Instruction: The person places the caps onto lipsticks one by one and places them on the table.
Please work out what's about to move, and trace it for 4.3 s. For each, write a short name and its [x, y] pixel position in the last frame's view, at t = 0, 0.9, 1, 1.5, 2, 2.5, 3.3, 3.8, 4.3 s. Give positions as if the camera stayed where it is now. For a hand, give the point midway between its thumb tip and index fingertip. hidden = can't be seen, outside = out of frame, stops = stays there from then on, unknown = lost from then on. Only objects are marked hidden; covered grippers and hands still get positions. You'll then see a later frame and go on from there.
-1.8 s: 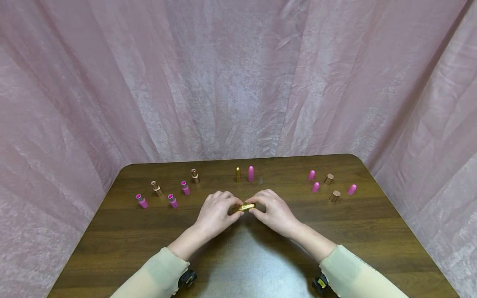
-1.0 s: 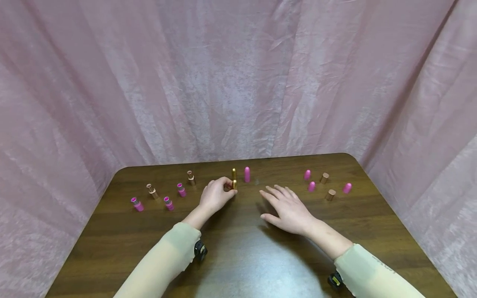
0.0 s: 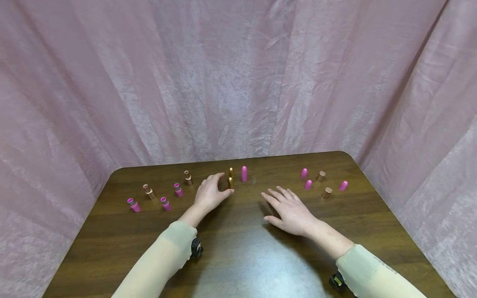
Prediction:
pink lipstick cap: [309, 185] [309, 185] [309, 185] [308, 184] [300, 184] [289, 187] [261, 203] [240, 209] [247, 208]
left hand: [227, 181] [268, 202] [275, 205] [290, 213] [284, 213] [254, 209] [163, 199] [164, 204] [166, 204]
right hand: [261, 205] [299, 182] [302, 184] [303, 186] [297, 183] [287, 187] [258, 202] [238, 209] [244, 208]

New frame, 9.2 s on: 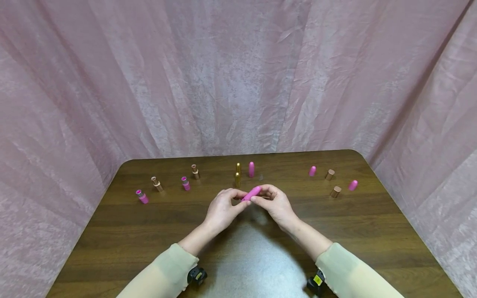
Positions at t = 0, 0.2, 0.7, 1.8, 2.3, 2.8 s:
pink lipstick cap: [256, 191] [257, 190] [258, 175] [252, 176] stops
pink lipstick base: [247, 197] [248, 197] [256, 184] stops
left hand: [247, 198] [246, 196] [239, 219] [253, 220] [290, 207] unknown
right hand: [251, 194] [253, 192] [256, 178] [270, 174] [312, 169] [309, 172]

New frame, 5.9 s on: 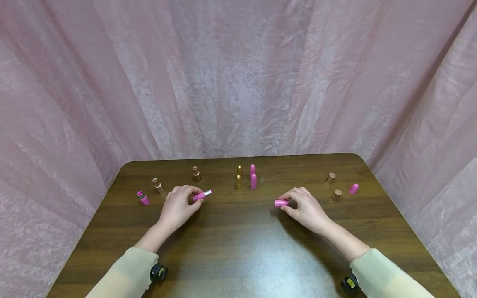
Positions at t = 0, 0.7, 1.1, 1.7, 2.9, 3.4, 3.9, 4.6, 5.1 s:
pink lipstick cap: [282, 203] [272, 203] [264, 205] [258, 209] [258, 208] [257, 208] [250, 205] [228, 173] [225, 171]
pink lipstick base: [200, 196] [226, 206] [237, 207] [243, 209] [245, 209] [245, 211] [240, 210] [227, 178] [226, 178]
left hand: [200, 197] [225, 206] [235, 209] [243, 210] [247, 209] [247, 210] [240, 210] [226, 177] [224, 174]
right hand: [277, 204] [268, 204] [261, 206] [254, 209] [254, 209] [253, 209] [249, 206] [272, 206] [274, 208]

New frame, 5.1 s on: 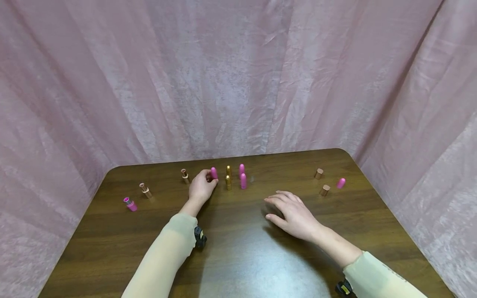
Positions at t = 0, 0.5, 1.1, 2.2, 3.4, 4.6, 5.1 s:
pink lipstick cap: [341, 183] [341, 183] hidden [341, 177] [255, 207] [237, 214] [249, 207]
pink lipstick base: [131, 205] [131, 205] [131, 205] [131, 205] hidden [130, 203] [144, 202]
left hand: [213, 175] [224, 169] [277, 216] [286, 224] [151, 196] [130, 205] [143, 203]
right hand: [263, 207] [277, 198] [329, 173] [336, 177] [253, 208] [234, 214] [245, 208]

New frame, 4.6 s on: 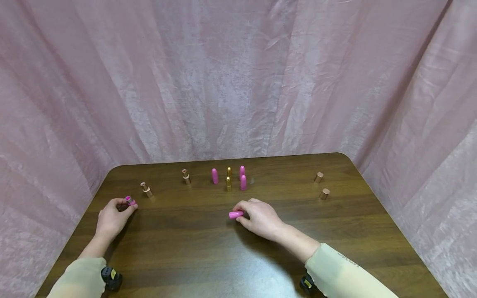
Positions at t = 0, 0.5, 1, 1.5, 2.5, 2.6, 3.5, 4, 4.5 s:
pink lipstick cap: [236, 214] [248, 208] [260, 203] [259, 203] [246, 208] [246, 208] [244, 210] [237, 206] [215, 192]
pink lipstick base: [131, 202] [144, 201] [185, 202] [212, 206] [230, 209] [232, 209] [232, 210] [227, 209] [215, 198]
left hand: [130, 203] [144, 202] [186, 204] [213, 207] [231, 210] [232, 210] [234, 211] [229, 209] [214, 197]
right hand: [233, 215] [245, 209] [256, 205] [254, 204] [243, 209] [242, 209] [241, 210] [237, 206] [248, 204]

